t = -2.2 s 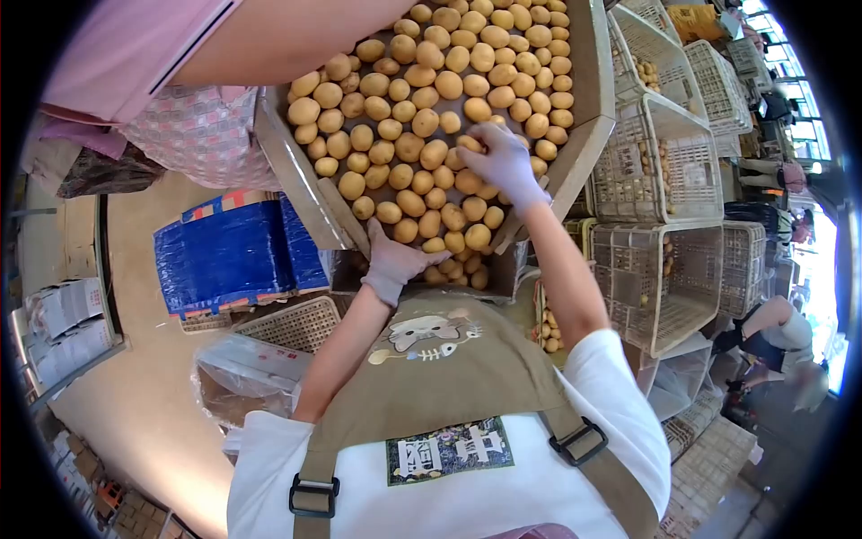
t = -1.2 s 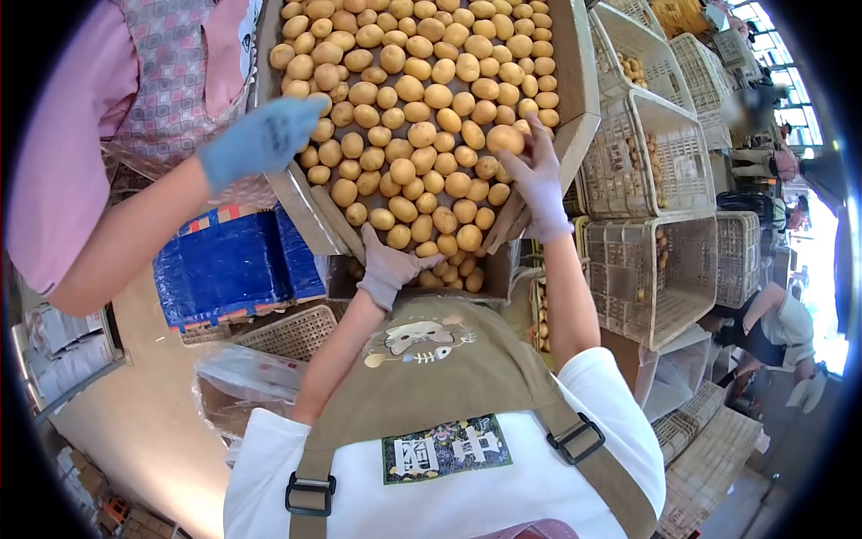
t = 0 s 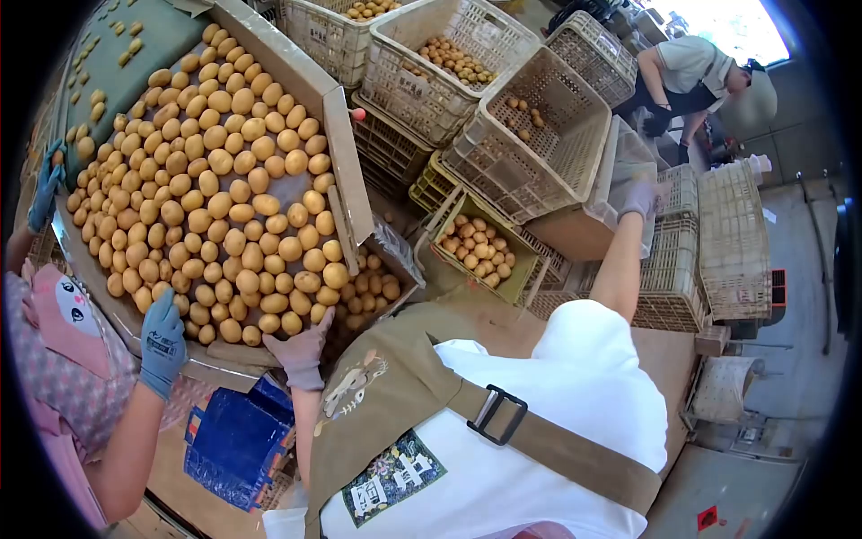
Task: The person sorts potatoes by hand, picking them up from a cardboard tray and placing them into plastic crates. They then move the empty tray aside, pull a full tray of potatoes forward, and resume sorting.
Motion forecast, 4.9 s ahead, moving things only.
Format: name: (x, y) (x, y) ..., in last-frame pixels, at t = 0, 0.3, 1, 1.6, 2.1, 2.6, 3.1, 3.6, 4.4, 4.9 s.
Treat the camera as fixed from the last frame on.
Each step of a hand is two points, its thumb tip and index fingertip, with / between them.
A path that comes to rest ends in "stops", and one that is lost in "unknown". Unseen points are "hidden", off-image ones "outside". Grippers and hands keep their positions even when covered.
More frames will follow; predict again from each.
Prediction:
round yellow potato: hidden hidden (292, 229) (289, 241) (318, 240) hidden hidden hidden hidden hidden
left hand: (260, 324)/(302, 297) (262, 325)/(295, 293) (263, 338)/(282, 301) (260, 334)/(276, 298) (262, 332)/(277, 296) (259, 334)/(276, 296) (265, 337)/(288, 300) (263, 335)/(276, 298) stops
right hand: (644, 165)/(659, 168) (425, 178)/(424, 148) (315, 296)/(294, 281) (296, 240)/(267, 219) (319, 215)/(297, 233) (311, 315)/(291, 303) (308, 314)/(295, 308) (348, 264)/(329, 250) (310, 132)/(290, 108) (219, 252)/(203, 252)

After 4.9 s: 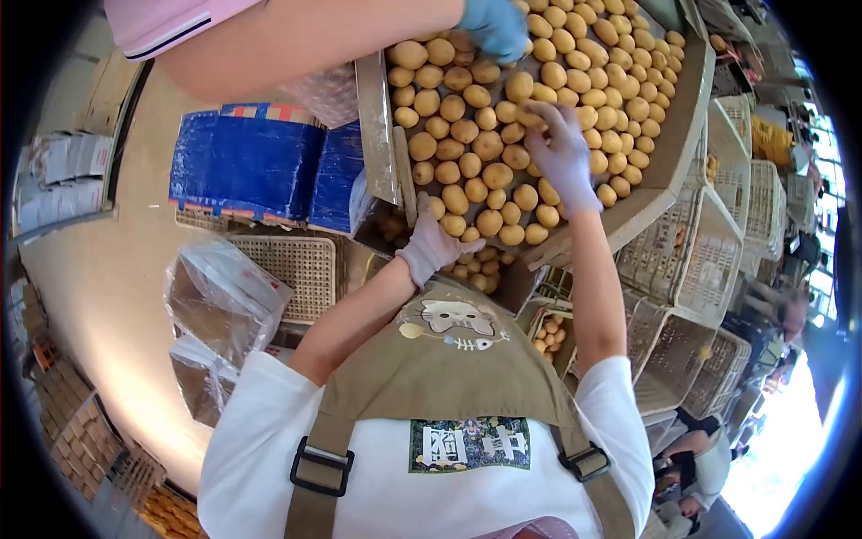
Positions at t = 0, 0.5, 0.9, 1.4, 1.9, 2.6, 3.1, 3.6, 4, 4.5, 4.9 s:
small yellow potato: hidden (490, 120) (679, 198) hidden hidden hidden hidden hidden hidden hidden hidden
large oval yellow potato: hidden hidden hidden hidden hidden (575, 143) (568, 144) (603, 215) (630, 241) (761, 485) hidden
right hand: (534, 131)/(529, 110) (490, 138)/(495, 125) (637, 193)/(661, 189) (509, 171)/(516, 152) (509, 212)/(520, 183) (490, 229)/(499, 201) (560, 145)/(574, 131) (585, 215)/(615, 198) (612, 237)/(632, 227) unknown

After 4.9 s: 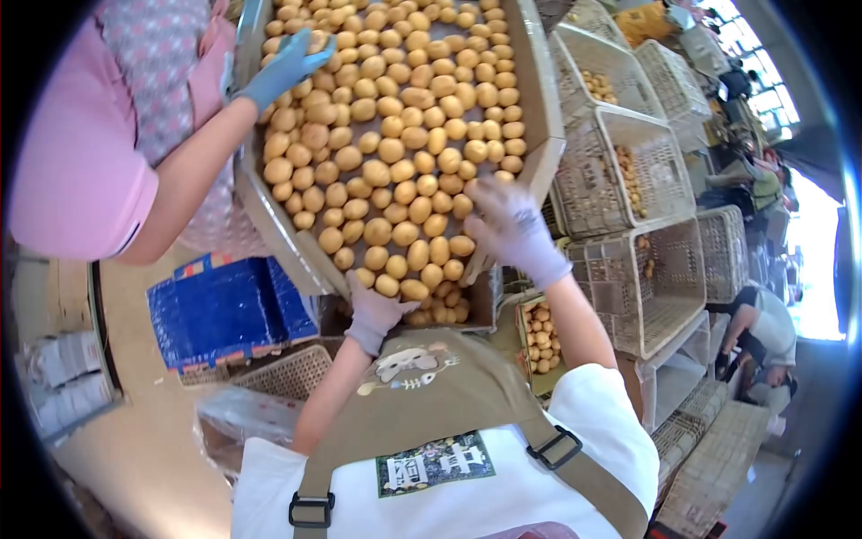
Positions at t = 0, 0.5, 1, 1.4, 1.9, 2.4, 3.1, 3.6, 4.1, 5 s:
round brownish potato: (377, 232) (377, 232) (377, 232) (377, 232) (377, 253) (749, 100) hidden hidden hidden hidden
oval yellow potato: hidden hidden hidden hidden hidden hidden (429, 222) (453, 242) (607, 241) hidden
left hand: (352, 269)/(391, 254) (382, 282)/(390, 272) (353, 268)/(386, 259) (370, 274)/(389, 270) (350, 262)/(390, 251) (351, 264)/(390, 260) (351, 266)/(391, 257) (350, 265)/(390, 255) (350, 266)/(395, 256) (358, 264)/(399, 251)
right hand: (474, 219)/(473, 188) (430, 252)/(432, 222) (422, 283)/(407, 258) (417, 258)/(411, 245) (387, 267)/(377, 237) (694, 85)/(741, 88) (431, 244)/(424, 234) (454, 257)/(453, 227) (597, 240)/(597, 232) (408, 174)/(403, 151)

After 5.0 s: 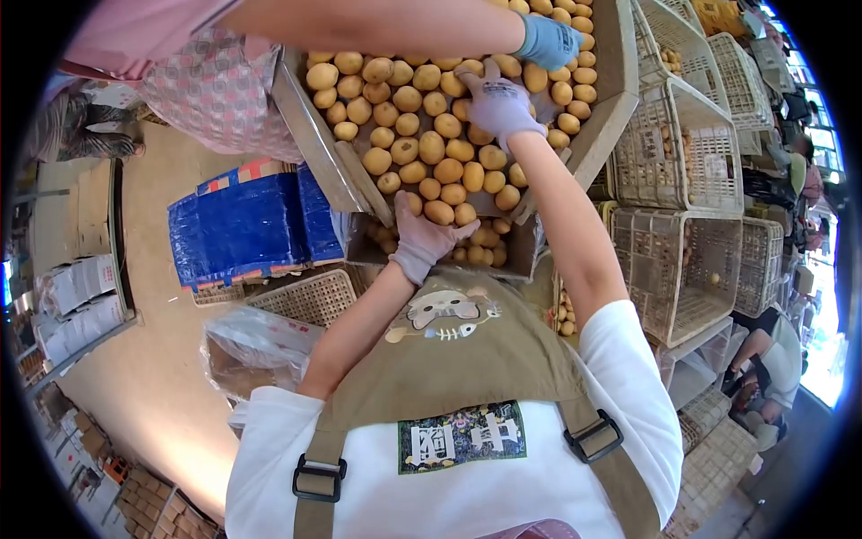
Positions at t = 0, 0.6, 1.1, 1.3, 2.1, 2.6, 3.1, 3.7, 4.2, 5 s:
pear-shaped yellow potato: hidden hidden hidden hidden (453, 165) (719, 322) hidden hidden hidden hidden
left hand: (400, 185)/(446, 178) (405, 184)/(448, 176) (412, 196)/(443, 175) (431, 195)/(443, 183) (384, 183)/(439, 174) (391, 183)/(436, 188) (389, 185)/(434, 182) (390, 188)/(435, 182) (402, 188)/(434, 185) (382, 182)/(439, 179)
right hand: (471, 97)/(467, 72) (802, 256)/(823, 231) (486, 197)/(484, 166) (467, 215)/(461, 186) (462, 180)/(453, 142) (718, 331)/(718, 307) (477, 228)/(479, 186) (471, 179)/(475, 141) (461, 179)/(458, 146) (372, 104)/(369, 83)

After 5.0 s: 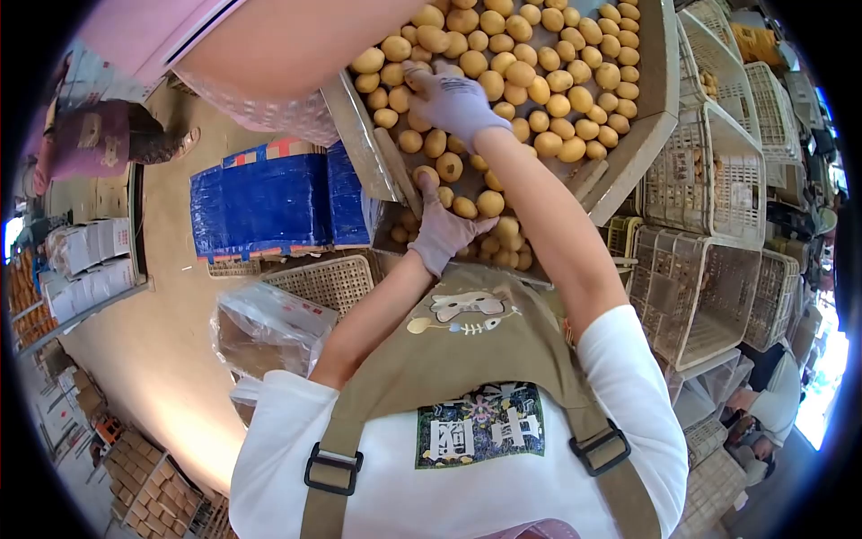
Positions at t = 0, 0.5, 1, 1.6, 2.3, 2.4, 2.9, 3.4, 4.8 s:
round yellow potato: (419, 75) (521, 139) (537, 166) (545, 170) (533, 174) (533, 176) hidden hidden hidden
right hand: (416, 93)/(414, 72) (545, 125)/(499, 119) (529, 182)/(531, 145) (554, 180)/(532, 149) (522, 193)/(538, 145) (522, 194)/(537, 148) (593, 268)/(596, 250) (510, 178)/(513, 155) (522, 178)/(522, 151)

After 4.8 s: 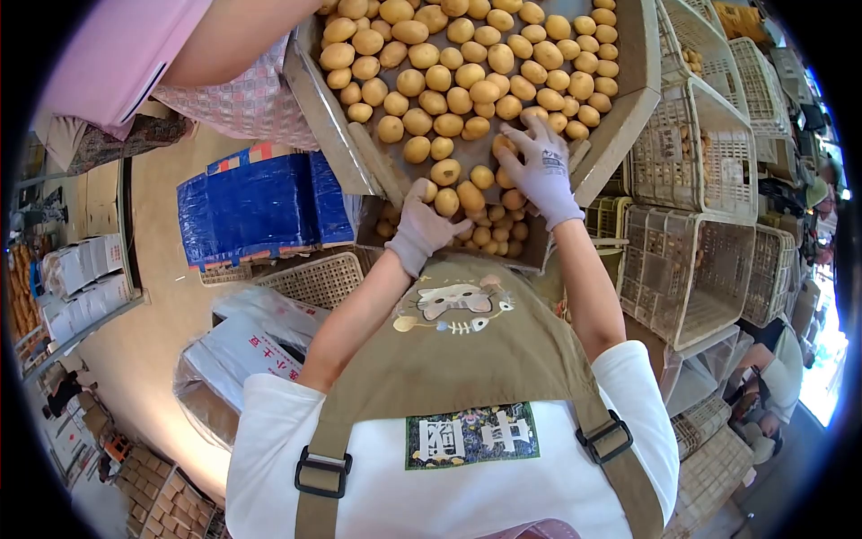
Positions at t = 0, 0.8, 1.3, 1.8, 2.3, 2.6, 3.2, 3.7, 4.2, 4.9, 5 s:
round yellow potato: hidden hidden hidden hidden hidden hidden hidden hidden hidden (488, 154) (485, 178)
left hand: (425, 178)/(452, 175) (404, 173)/(446, 168) (418, 172)/(445, 171) (398, 166)/(446, 165) (412, 170)/(450, 167) (414, 172)/(449, 167) (416, 170)/(451, 166) (411, 171)/(449, 164) stops
right hand: (502, 163)/(500, 136) (488, 184)/(488, 146) (496, 117)/(493, 107) (484, 121)/(478, 98) (568, 128)/(563, 123) (564, 126)/(556, 120) (541, 181)/(535, 161) (552, 168)/(544, 142) (519, 200)/(517, 177) (503, 140)/(481, 136) (513, 158)/(476, 153)

